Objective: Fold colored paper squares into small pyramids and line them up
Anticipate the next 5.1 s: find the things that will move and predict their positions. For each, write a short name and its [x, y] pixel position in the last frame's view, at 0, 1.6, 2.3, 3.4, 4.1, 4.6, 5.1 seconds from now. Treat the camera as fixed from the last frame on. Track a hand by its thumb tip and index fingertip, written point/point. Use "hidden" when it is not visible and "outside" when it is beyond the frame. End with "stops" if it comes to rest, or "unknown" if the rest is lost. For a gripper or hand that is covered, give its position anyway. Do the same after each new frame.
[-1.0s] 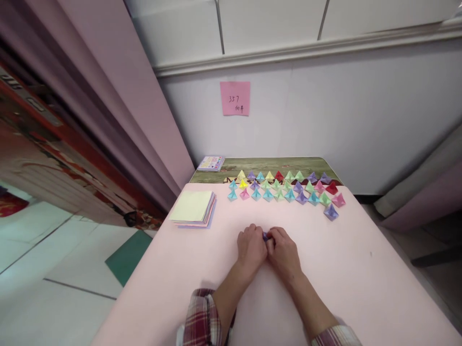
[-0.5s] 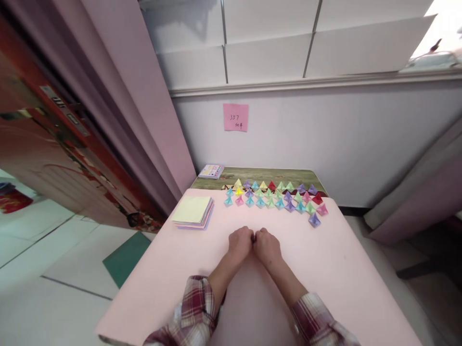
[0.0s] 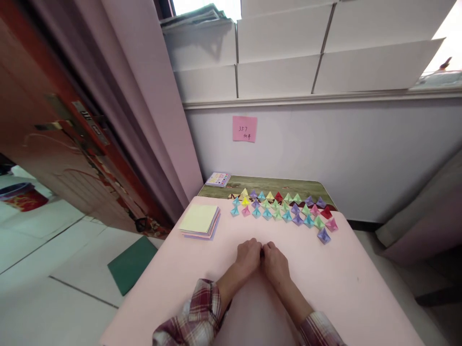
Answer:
purple paper pyramid: [262, 252] [238, 192] stops
pale yellow paper square: [199, 218] [199, 218] [200, 219] [229, 216] [267, 250] stops
left hand: [260, 252]/[260, 255] [233, 184]/[232, 186] [210, 238]/[204, 222] [227, 236]/[233, 232] [250, 257]/[255, 256] [265, 262]/[270, 260] unknown
right hand: [266, 252]/[263, 254] [284, 253]/[285, 259] [287, 261]/[288, 261] [287, 260]/[287, 260] [287, 266]/[280, 257] [285, 253]/[288, 243] [273, 249]/[281, 246]

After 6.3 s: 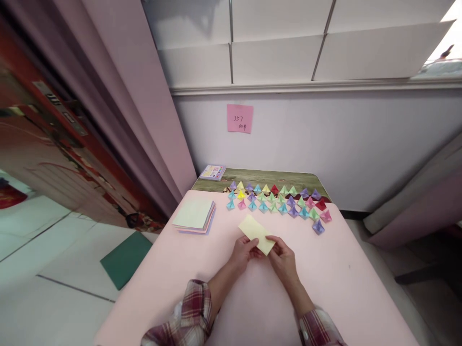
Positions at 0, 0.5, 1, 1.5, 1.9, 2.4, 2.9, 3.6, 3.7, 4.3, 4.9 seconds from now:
right hand: [268, 247]/[267, 238] [267, 249]/[266, 244] [269, 244]/[269, 242] [269, 244]/[269, 245] [272, 245]/[275, 245] [275, 246]/[273, 234] [267, 251]/[264, 244] [269, 247]/[269, 247] [270, 246]/[271, 248] [276, 244]/[273, 242] [272, 244]/[270, 246]

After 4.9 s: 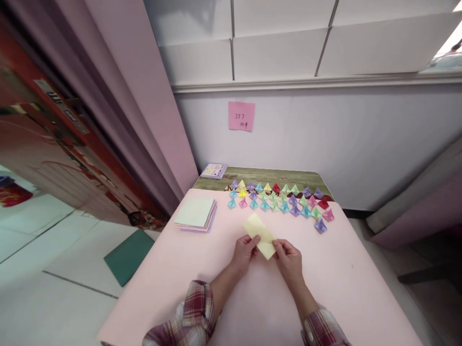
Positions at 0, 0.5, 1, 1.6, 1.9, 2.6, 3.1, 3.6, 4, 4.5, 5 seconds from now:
pale yellow paper square: [260, 236] [260, 234] [260, 237] [260, 232] [261, 235] [268, 242] [267, 246] [269, 252] [270, 252] [272, 259] [272, 256]
left hand: [260, 236]/[260, 243] [259, 234]/[258, 244] [260, 235]/[259, 243] [261, 238]/[260, 238] [263, 243]/[258, 236] [266, 246]/[263, 246] [253, 231]/[261, 243] [264, 240]/[263, 248] [266, 241]/[263, 248] [270, 249]/[265, 252] [269, 250]/[266, 253]

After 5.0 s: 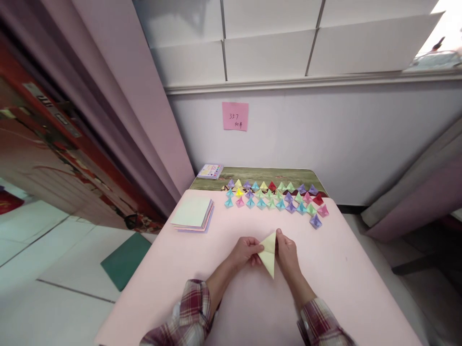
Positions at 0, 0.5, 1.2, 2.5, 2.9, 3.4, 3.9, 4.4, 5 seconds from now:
pale yellow paper square: [269, 253] [262, 242] [264, 245] [263, 243] [260, 245] [263, 237] [268, 240] [258, 247] [257, 249]
left hand: [265, 247]/[262, 251] [258, 237]/[257, 242] [260, 239]/[258, 244] [264, 245]/[260, 241] [260, 244]/[260, 246] [257, 244]/[260, 244] [256, 246]/[262, 243] [252, 240]/[253, 237] [252, 246]/[253, 239]
right hand: [275, 232]/[276, 246] [269, 236]/[266, 249] [267, 239]/[265, 245] [265, 240]/[261, 241] [265, 244]/[262, 238] [261, 245]/[262, 236] [264, 243]/[261, 237] [268, 247]/[263, 239] [267, 255]/[259, 243]

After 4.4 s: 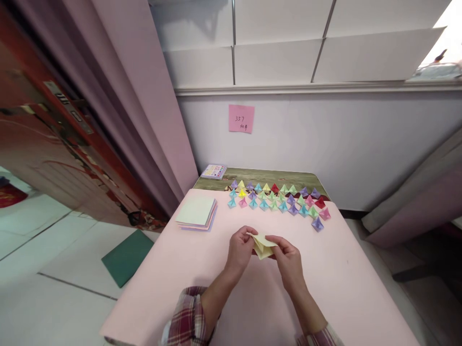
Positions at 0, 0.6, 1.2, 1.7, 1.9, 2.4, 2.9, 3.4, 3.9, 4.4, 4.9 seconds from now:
pale yellow paper square: [262, 246] [261, 247] [264, 249] [266, 262] [266, 268] [262, 269] [264, 272] [264, 270] [263, 268] stops
left hand: [256, 239]/[257, 236] [256, 245]/[257, 238] [262, 246]/[257, 236] [264, 250]/[260, 256] [263, 256]/[259, 260] [256, 260]/[259, 260] [263, 283]/[260, 262] [260, 272]/[259, 262] [259, 270]/[258, 261] [264, 285]/[261, 261] [262, 276]/[260, 262]
right hand: [272, 246]/[267, 239] [271, 254]/[263, 243] [269, 248]/[270, 233] [269, 249]/[267, 253] [268, 249]/[267, 254] [275, 273]/[269, 263] [275, 269]/[270, 264] [275, 269]/[270, 265] [270, 276]/[268, 264] [274, 267]/[268, 261] [275, 263]/[270, 263]

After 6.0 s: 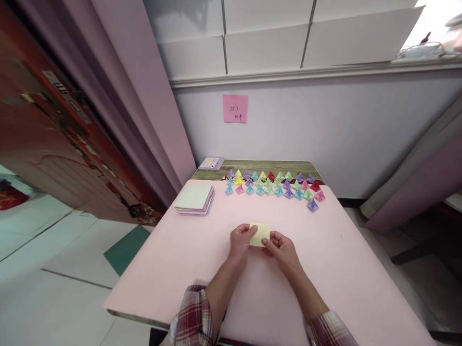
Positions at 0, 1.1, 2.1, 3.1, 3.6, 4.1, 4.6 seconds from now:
pale yellow paper square: [260, 235] [263, 239] [265, 243] [269, 237] [269, 237] [268, 237] [263, 237]
left hand: [258, 227]/[256, 230] [267, 237]/[257, 226] [266, 241]/[265, 241] [259, 234]/[260, 235] [264, 237]/[263, 234] [264, 237]/[263, 235] [265, 239]/[261, 241]
right hand: [264, 240]/[263, 238] [271, 236]/[267, 240] [269, 238]/[270, 237] [276, 234]/[276, 239] [275, 234]/[275, 239] [275, 235]/[275, 240] [271, 236]/[272, 240]

